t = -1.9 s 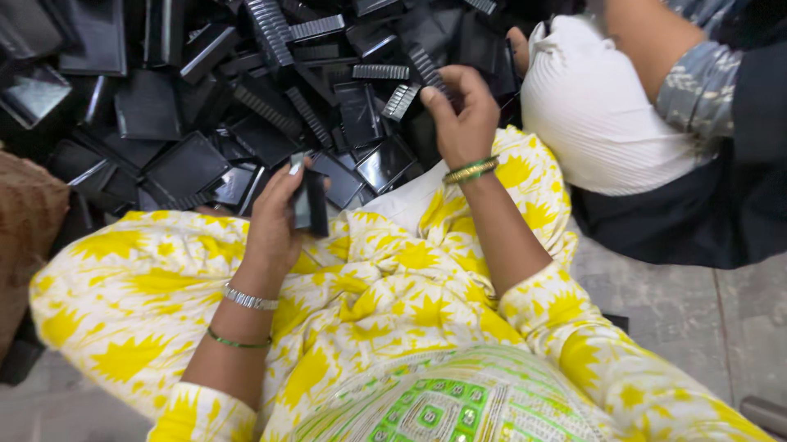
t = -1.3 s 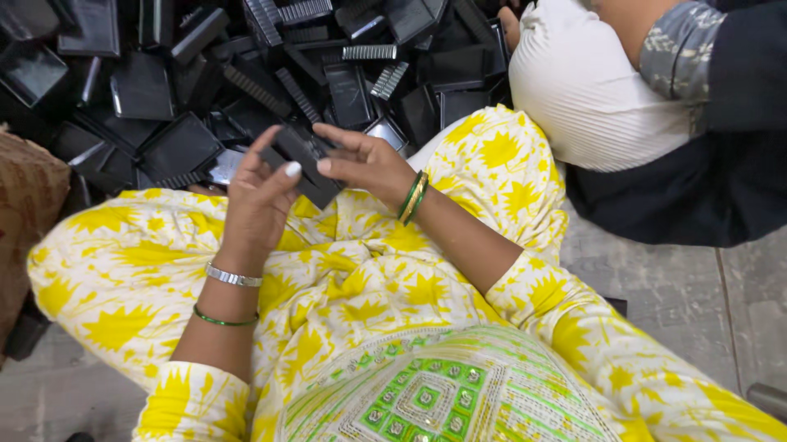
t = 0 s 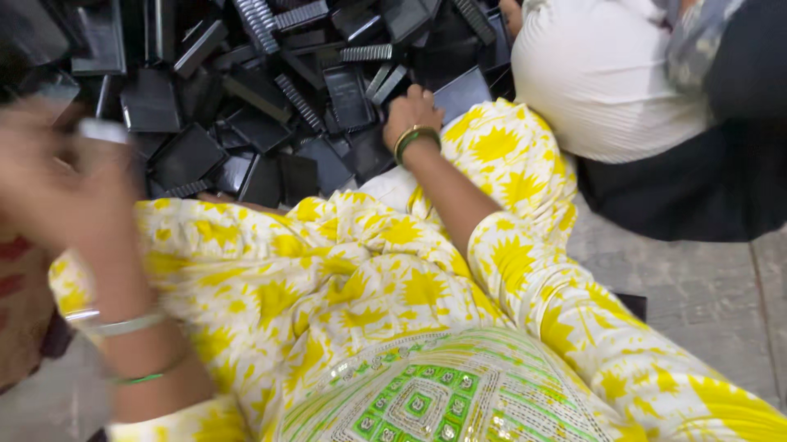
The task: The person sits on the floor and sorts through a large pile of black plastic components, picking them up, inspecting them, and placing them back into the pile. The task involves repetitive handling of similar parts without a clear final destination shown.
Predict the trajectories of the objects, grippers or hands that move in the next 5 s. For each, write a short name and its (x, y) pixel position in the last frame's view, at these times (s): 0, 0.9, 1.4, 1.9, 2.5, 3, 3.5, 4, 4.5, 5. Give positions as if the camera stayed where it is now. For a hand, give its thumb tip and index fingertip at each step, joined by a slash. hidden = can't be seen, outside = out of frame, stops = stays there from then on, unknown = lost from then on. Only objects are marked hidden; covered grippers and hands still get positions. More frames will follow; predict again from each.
smooth black plastic lid: hidden (413, 119) (378, 118) (281, 175) (287, 168) (277, 166) hidden hidden hidden hidden
ribbed black plastic tray: hidden (441, 71) (390, 87) (335, 117) (293, 163) (284, 158) hidden hidden hidden hidden
ribbed black plastic case: (366, 53) (366, 53) (366, 53) (366, 53) (366, 53) (366, 53) (354, 63) (277, 110) (282, 0) outside
right hand: (395, 120)/(397, 114) (425, 133)/(445, 96) (390, 165)/(401, 108) (323, 175)/(309, 140) (306, 197)/(305, 147) (333, 173)/(324, 149) (364, 80)/(364, 55) (289, 150)/(287, 86) (296, 46)/outside (308, 168)/(289, 127)

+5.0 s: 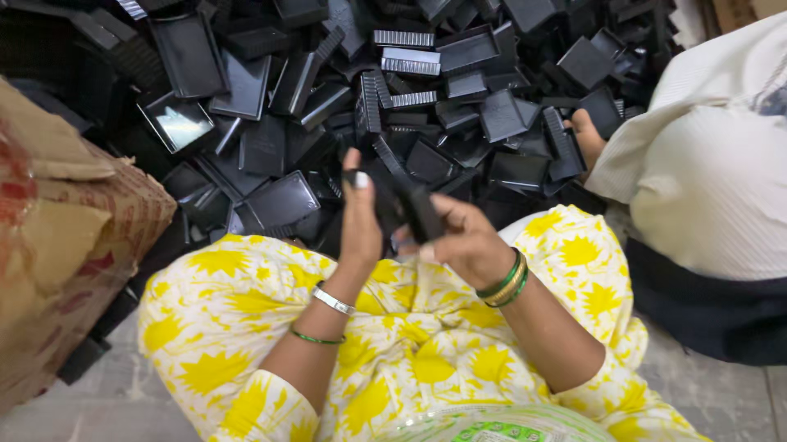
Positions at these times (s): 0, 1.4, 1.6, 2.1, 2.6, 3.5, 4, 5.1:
smooth black plastic lid: hidden hidden hidden (291, 88) (327, 225) (375, 231) (388, 232) hidden
ribbed black plastic tray: hidden hidden hidden (438, 169) (417, 168) (384, 225) (395, 226) hidden
right hand: (430, 252)/(409, 205) (379, 150)/(379, 125) (376, 135)/(377, 118) (431, 188)/(456, 172) (414, 201)/(425, 179) (397, 258)/(383, 213) (401, 262)/(388, 214) (445, 207)/(441, 166)

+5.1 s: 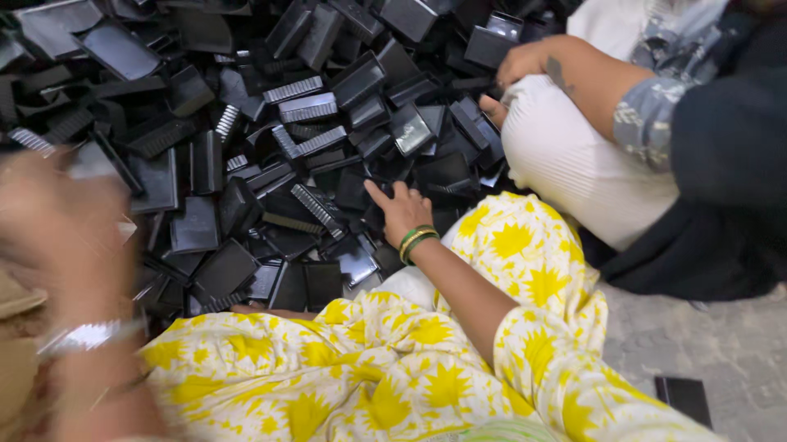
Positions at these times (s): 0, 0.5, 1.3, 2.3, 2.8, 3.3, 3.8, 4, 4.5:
ribbed black plastic tray: hidden (368, 202) (308, 283) hidden hidden hidden hidden hidden hidden
smooth black plastic lid: hidden hidden hidden hidden hidden (229, 229) (315, 259) (311, 254) (304, 266)
ribbed black plastic tray: hidden hidden hidden hidden hidden (400, 186) (342, 241) (350, 241) (333, 243)
left hand: (128, 171)/(109, 148) (235, 176)/(210, 162) (283, 280)/(277, 249) (31, 260)/outside (240, 280)/(202, 255) (257, 246)/(199, 240) (298, 261)/(303, 249) (314, 268)/(316, 251) (306, 267)/(292, 251)
right hand: (391, 225)/(373, 189) (379, 207)/(377, 194) (318, 285)/(301, 259) (384, 227)/(373, 192) (398, 217)/(379, 181) (381, 192)/(390, 179) (327, 268)/(325, 222) (337, 266)/(344, 213) (333, 268)/(322, 233)

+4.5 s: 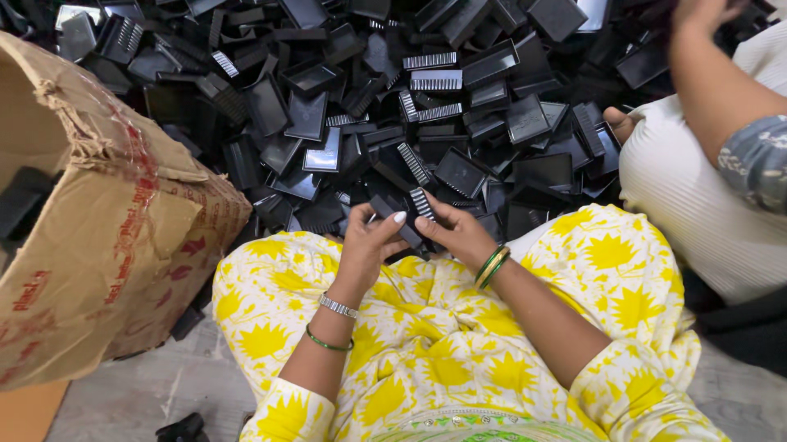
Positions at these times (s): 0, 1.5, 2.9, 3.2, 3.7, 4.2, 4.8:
smooth black plastic lid: (393, 219) (299, 163) hidden hidden hidden hidden hidden
ribbed black plastic tray: (424, 206) (304, 160) hidden hidden hidden hidden hidden
smooth black plastic lid: hidden hidden (350, 160) (361, 164) (412, 211) stops
ribbed black plastic tray: hidden hidden (481, 180) (485, 185) (425, 188) (423, 201) (426, 195)
left hand: (396, 219)/(387, 203) (305, 170)/(294, 164) (370, 179)/(351, 172) (376, 175)/(350, 164) (405, 207)/(399, 179) (413, 214)/(398, 180) (408, 205)/(398, 179)
right hand: (419, 227)/(416, 195) (422, 205)/(414, 172) (490, 191)/(493, 169) (487, 211)/(499, 179) (441, 203)/(430, 181) (435, 210)/(425, 189) (442, 206)/(429, 189)

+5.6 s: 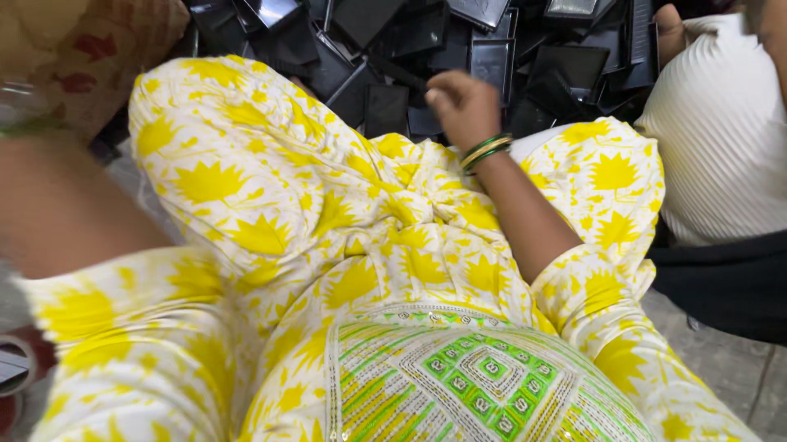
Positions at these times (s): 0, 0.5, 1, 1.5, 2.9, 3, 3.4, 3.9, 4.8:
ribbed black plastic tray: hidden hidden (522, 38) (512, 48) (407, 94) (414, 93) hidden hidden hidden
right hand: (424, 92)/(428, 78) (428, 102)/(440, 110) (529, 53)/(534, 52) (525, 49)/(512, 46) (399, 113)/(409, 67) (412, 102)/(416, 65) (440, 89)/(447, 67) (422, 125)/(422, 114) (427, 73)/(452, 41)

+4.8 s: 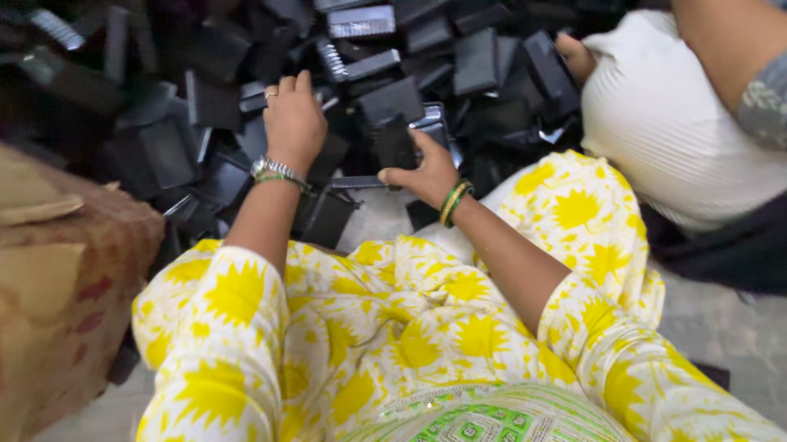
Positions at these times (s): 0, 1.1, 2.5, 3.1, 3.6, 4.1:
smooth black plastic lid: hidden (312, 146) (96, 184) hidden hidden hidden
ribbed black plastic tray: (395, 145) (394, 135) (100, 180) hidden hidden hidden
ribbed black plastic tray: hidden hidden hidden (436, 106) (399, 158) (371, 185)
smooth black plastic lid: hidden hidden hidden hidden (266, 174) (385, 234)
left hand: (316, 99)/(308, 83) (330, 157)/(294, 121) (157, 181)/(133, 164) (279, 149)/(272, 146) (288, 169)/(274, 165) (361, 217)/(362, 218)
right hand: (386, 178)/(397, 139) (394, 157)/(383, 142) (413, 138)/(390, 85) (430, 140)/(453, 87) (395, 173)/(389, 165) (379, 210)/(371, 160)

